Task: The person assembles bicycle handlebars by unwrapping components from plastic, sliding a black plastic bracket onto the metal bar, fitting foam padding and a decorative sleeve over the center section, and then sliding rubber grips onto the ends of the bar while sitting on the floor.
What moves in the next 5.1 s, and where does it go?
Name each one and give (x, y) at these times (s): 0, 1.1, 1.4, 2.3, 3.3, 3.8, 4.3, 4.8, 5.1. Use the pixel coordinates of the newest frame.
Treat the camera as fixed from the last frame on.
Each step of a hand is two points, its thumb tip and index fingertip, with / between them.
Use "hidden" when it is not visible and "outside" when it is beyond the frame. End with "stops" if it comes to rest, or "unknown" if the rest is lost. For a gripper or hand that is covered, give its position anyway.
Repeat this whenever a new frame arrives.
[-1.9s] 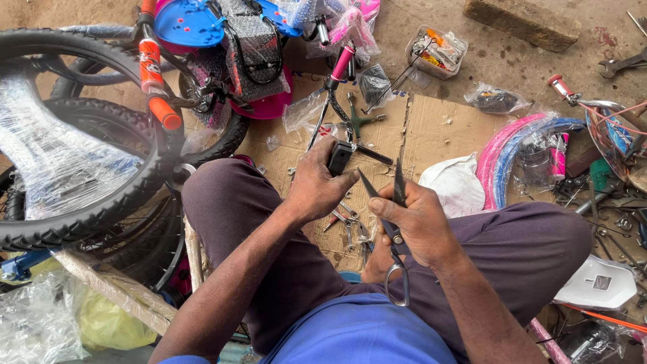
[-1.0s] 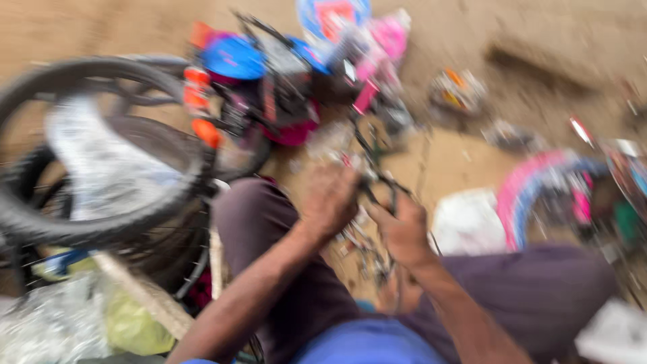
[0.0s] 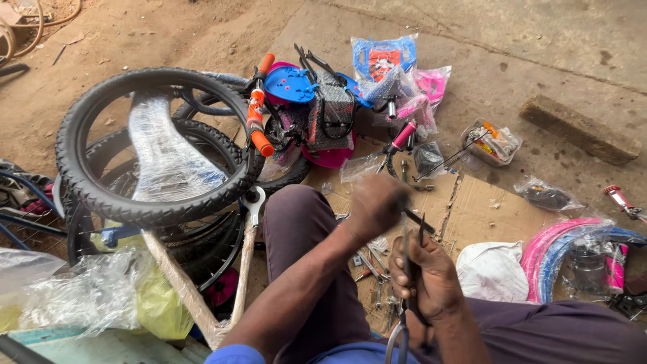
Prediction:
large black metal scissors: (411, 283) (525, 265) stops
black plastic bracket: (398, 201) (409, 218) (455, 220) (467, 198) (398, 212) (413, 207) (408, 205) (404, 203) (400, 202)
black handlebar with pink grips: (389, 172) (389, 172) (391, 203) (374, 165) (381, 186) (395, 181) (391, 181) (390, 180) (382, 181)
black plastic ring cap: hidden hidden hidden hidden hidden (451, 246) (448, 234) (446, 224) (445, 219)
clear plastic bag with red print: (373, 184) (373, 184) (373, 184) (414, 175) (417, 173) (430, 188) (421, 182) (419, 178) (416, 176)
left hand: (405, 191)/(403, 188) (416, 221)/(412, 204) (396, 199)/(381, 195) (391, 144)/(390, 150) (401, 160)/(397, 178) (412, 164)/(406, 177) (413, 163)/(404, 173) (411, 168)/(397, 175) (407, 163)/(395, 176)
right hand: (426, 243)/(411, 254) (397, 235)/(401, 213) (447, 228)/(448, 217) (487, 209)/(466, 210) (436, 231)/(434, 210) (467, 230)/(460, 224) (446, 225)/(450, 218) (429, 264)/(437, 255) (459, 216)/(446, 209)

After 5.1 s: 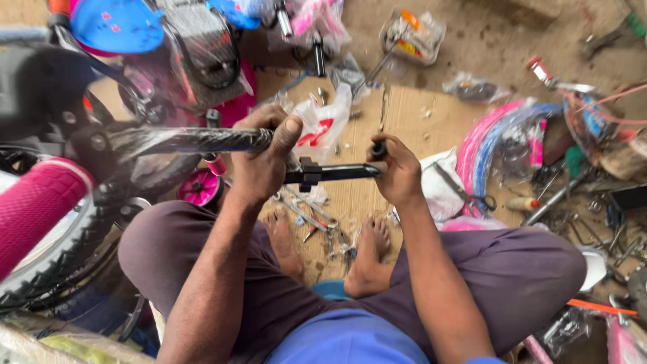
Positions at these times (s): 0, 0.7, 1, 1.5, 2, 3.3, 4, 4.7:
black plastic bracket: (307, 174) (302, 180) (306, 187) (320, 201) (326, 197) (342, 253) (402, 304) (410, 291)
black handlebar with pink grips: (270, 162) (265, 166) (267, 171) (289, 179) (295, 172) (309, 236) (384, 267) (388, 256)
small metal wedge nut: (376, 170) (374, 177) (381, 184) (389, 207) (388, 202) (416, 263) (480, 336) (477, 309)
black plastic ring cap: (377, 150) (400, 155) (392, 178) (397, 206) hidden hidden hidden hidden
clear plastic bag with red print: (320, 127) (319, 130) (325, 137) (343, 159) (342, 162) (358, 216) hidden hidden
left hand: (299, 120)/(293, 137) (295, 124)/(286, 142) (297, 130)/(290, 148) (326, 143)/(312, 161) (328, 132)/(314, 154) (337, 198)/(323, 224) (426, 236)/(401, 259) (427, 225)/(406, 241)
right hand: (391, 142)/(375, 138) (423, 149)/(407, 157) (408, 170)/(404, 159) (389, 191)/(365, 190) (404, 175)/(380, 190) (423, 236)/(393, 241) (470, 300)/(443, 307) (500, 290)/(486, 272)

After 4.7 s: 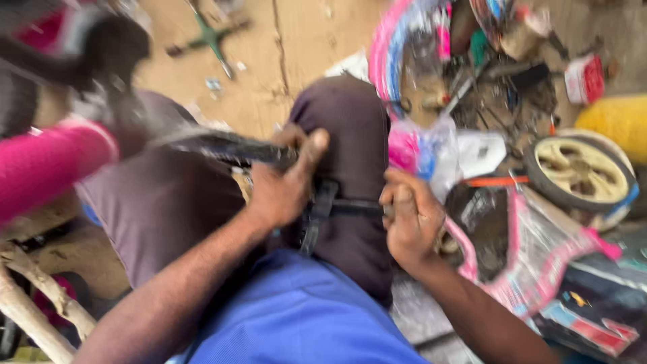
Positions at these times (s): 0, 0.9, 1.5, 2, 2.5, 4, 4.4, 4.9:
black plastic bracket: (320, 212) (186, 155) (168, 150) (168, 148) (171, 151) (169, 153) (169, 149) (172, 148)
black handlebar with pink grips: (289, 182) (131, 129) (116, 132) (113, 127) stops
small metal wedge nut: (389, 210) (270, 145) (254, 143) (247, 145) (245, 146) hidden (247, 150) (245, 149)
black plastic ring cap: hidden (317, 149) (289, 154) (272, 157) (266, 151) hidden (273, 168) (272, 169)
clear plastic bag with red print: hidden (180, 105) (158, 103) stops
left hand: (325, 137)/(308, 161) (163, 76)/(161, 104) (147, 78)/(140, 107) (139, 77)/(138, 107) (152, 82)/(146, 109) (142, 75)/(141, 104) (139, 72)/(139, 105) (148, 76)/(142, 106)
right hand: (407, 186)/(394, 173) (290, 150)/(288, 137) (260, 145)/(255, 139) (262, 134)/(249, 134) (282, 101)/(251, 120) (253, 139)/(247, 129) (256, 145)/(247, 143) (254, 153)/(250, 148)

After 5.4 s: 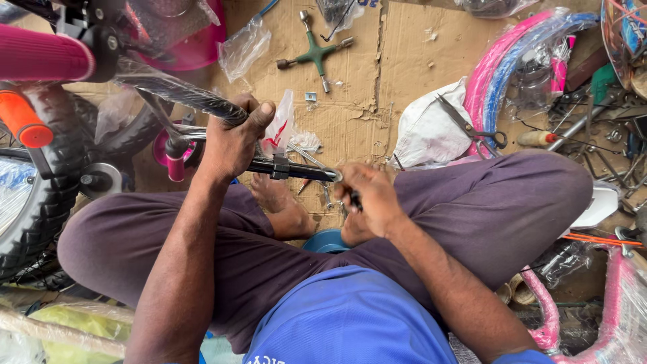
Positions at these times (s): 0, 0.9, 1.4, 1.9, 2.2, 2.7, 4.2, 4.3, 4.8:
small metal wedge nut: (342, 177) (341, 177) (344, 179) (347, 176) (339, 175) (341, 167) (340, 177) (341, 178) (359, 151)
black plastic ring cap: (355, 200) (352, 197) hidden hidden hidden (356, 194) (348, 191) (349, 190) (354, 184)
right hand: (346, 175)/(337, 167) (347, 168)/(337, 162) (346, 176)/(340, 170) (348, 177)/(342, 167) (350, 175)/(345, 163) (353, 161)/(342, 172) (348, 179)/(339, 164) (345, 176)/(336, 164) (354, 147)/(359, 146)

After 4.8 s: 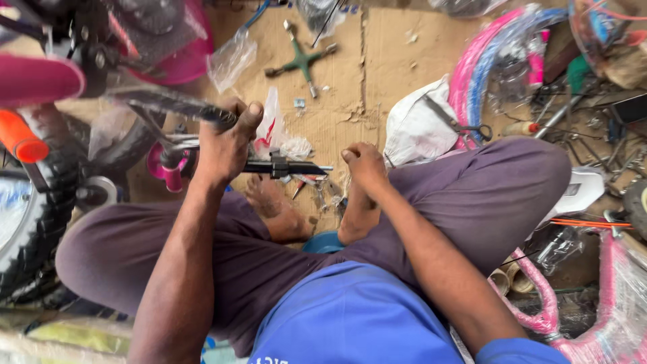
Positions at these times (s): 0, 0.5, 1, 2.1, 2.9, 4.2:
black plastic bracket: (279, 167) (295, 169) (304, 182) (305, 185) (318, 200) (316, 209)
black handlebar with pink grips: (231, 146) (246, 152) (263, 163) (278, 167) (273, 175) (276, 192)
black plastic ring cap: (346, 185) (350, 179) (346, 183) (339, 180) (363, 201) (350, 211)
clear plastic bag with red print: (269, 127) (282, 127) (292, 134) (297, 121) (303, 156) (296, 151)
left hand: (260, 104)/(250, 129) (278, 111)/(265, 133) (296, 127)/(283, 146) (310, 134)/(294, 148) (303, 141)/(292, 161) (305, 164)/(290, 179)
right hand: (345, 150)/(350, 150) (372, 138)/(330, 153) (360, 147)/(321, 160) (344, 149)/(329, 163) (348, 217)/(353, 196) (332, 229)/(328, 219)

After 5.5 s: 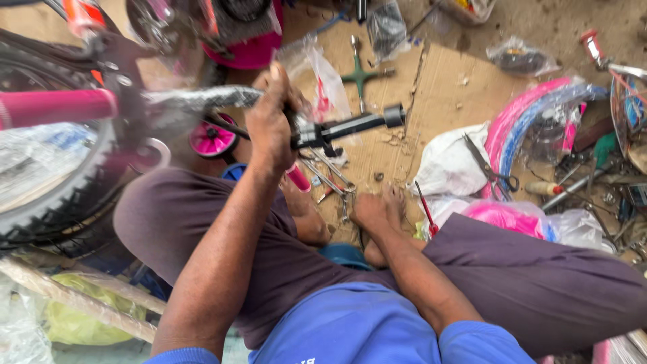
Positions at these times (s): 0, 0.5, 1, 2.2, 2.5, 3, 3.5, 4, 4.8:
black plastic bracket: (313, 136) (317, 151) (317, 157) (345, 181) (388, 234) (437, 167) (413, 189) (405, 244) (436, 224)
black handlebar with pink grips: (278, 126) (289, 138) (295, 146) (342, 145) (423, 192) (470, 235) (456, 230) (415, 254) (429, 247)
black plastic ring cap: (394, 115) (396, 138) (384, 130) (358, 138) (397, 150) (473, 172) (459, 120) (413, 128) (483, 125)
blue-handled metal pliers: hidden (410, 158) (409, 177) (530, 195) (548, 227) (581, 197) (568, 198) (494, 202) (525, 199)
clear plastic bag with red print: (326, 93) (347, 132) (356, 151) (398, 190) (461, 272) hidden hidden hidden hidden
left hand: (274, 69)/(286, 94) (295, 89)/(304, 121) (298, 97)/(310, 126) (368, 92)/(376, 137) (498, 128)/(481, 189) (533, 149)/(508, 181) (447, 76)/(463, 102) (371, 173)/(423, 181) (407, 234)/(424, 190)
right hand: (356, 207)/(361, 205) (423, 136)/(418, 132) (421, 188)/(453, 152) (474, 225)/(517, 167) (509, 248)/(566, 197) (516, 257)/(570, 178) (486, 246)/(557, 184) (440, 243)/(474, 172) (475, 238)/(513, 173)

